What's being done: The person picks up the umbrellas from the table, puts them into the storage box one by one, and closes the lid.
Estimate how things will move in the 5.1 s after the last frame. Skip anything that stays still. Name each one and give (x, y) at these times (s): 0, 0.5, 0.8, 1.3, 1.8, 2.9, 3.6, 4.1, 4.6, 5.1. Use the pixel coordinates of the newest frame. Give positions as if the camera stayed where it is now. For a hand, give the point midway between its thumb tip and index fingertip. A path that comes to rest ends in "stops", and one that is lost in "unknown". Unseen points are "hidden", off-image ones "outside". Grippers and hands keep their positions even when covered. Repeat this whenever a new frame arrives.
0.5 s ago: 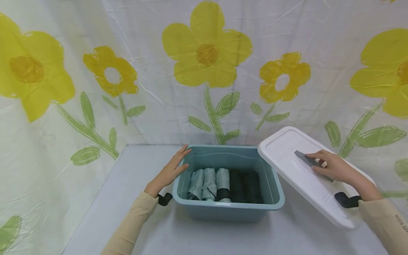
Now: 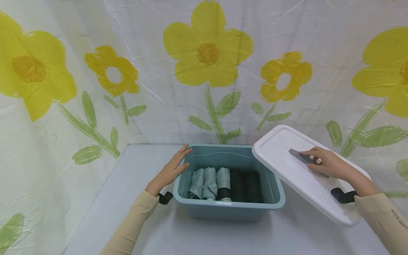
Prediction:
white box lid with gray handle: (308, 166) (302, 164) (298, 164) (287, 163) (279, 164) (266, 165) (259, 165) (255, 166) (248, 167) (237, 168)
right hand: (302, 160) (296, 159) (291, 159) (280, 159) (272, 160) (258, 161) (251, 162) (247, 162) (239, 164) (230, 166)

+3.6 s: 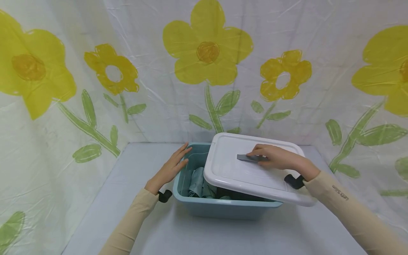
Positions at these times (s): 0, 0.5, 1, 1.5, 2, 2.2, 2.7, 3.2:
white box lid with gray handle: (258, 164) (254, 164) (247, 165) (237, 167) (230, 168) (228, 168) stops
right hand: (250, 160) (246, 161) (239, 162) (229, 165) (222, 165) (220, 167) (220, 168) (239, 160)

